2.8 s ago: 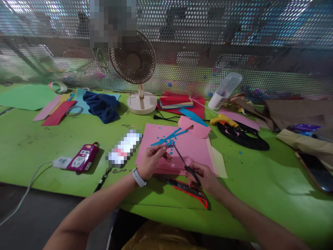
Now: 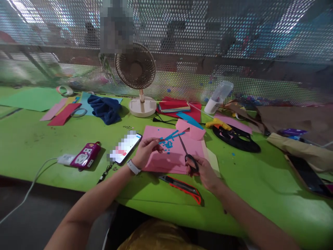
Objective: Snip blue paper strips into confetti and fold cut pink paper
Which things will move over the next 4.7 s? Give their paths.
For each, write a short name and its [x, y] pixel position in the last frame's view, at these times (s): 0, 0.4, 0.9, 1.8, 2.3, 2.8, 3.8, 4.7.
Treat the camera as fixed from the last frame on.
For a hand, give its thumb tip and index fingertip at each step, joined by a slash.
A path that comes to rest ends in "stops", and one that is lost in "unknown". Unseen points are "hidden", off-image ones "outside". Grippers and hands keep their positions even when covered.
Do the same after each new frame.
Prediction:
black-handled scissors: [187, 155] [187, 154] [192, 151] [193, 152] [193, 151] [191, 151] [182, 163] [181, 165]
short blue paper piece: [161, 140] [157, 132] hidden hidden hidden hidden hidden hidden
long blue paper strips: [170, 138] [170, 138] [170, 138] [170, 138] [169, 136] [172, 116] [165, 143] [166, 145]
left hand: [161, 140]/[163, 142] [156, 132]/[160, 133] [144, 118]/[143, 119] [172, 135]/[174, 133] [177, 130]/[176, 129] [173, 115]/[170, 117] [169, 147]/[169, 149] [170, 148]/[171, 150]
right hand: [186, 160]/[187, 166] [186, 160]/[186, 165] [190, 157]/[190, 161] [191, 157]/[191, 160] [191, 156]/[191, 161] [189, 157]/[190, 161] [180, 167]/[182, 172] [177, 171]/[184, 174]

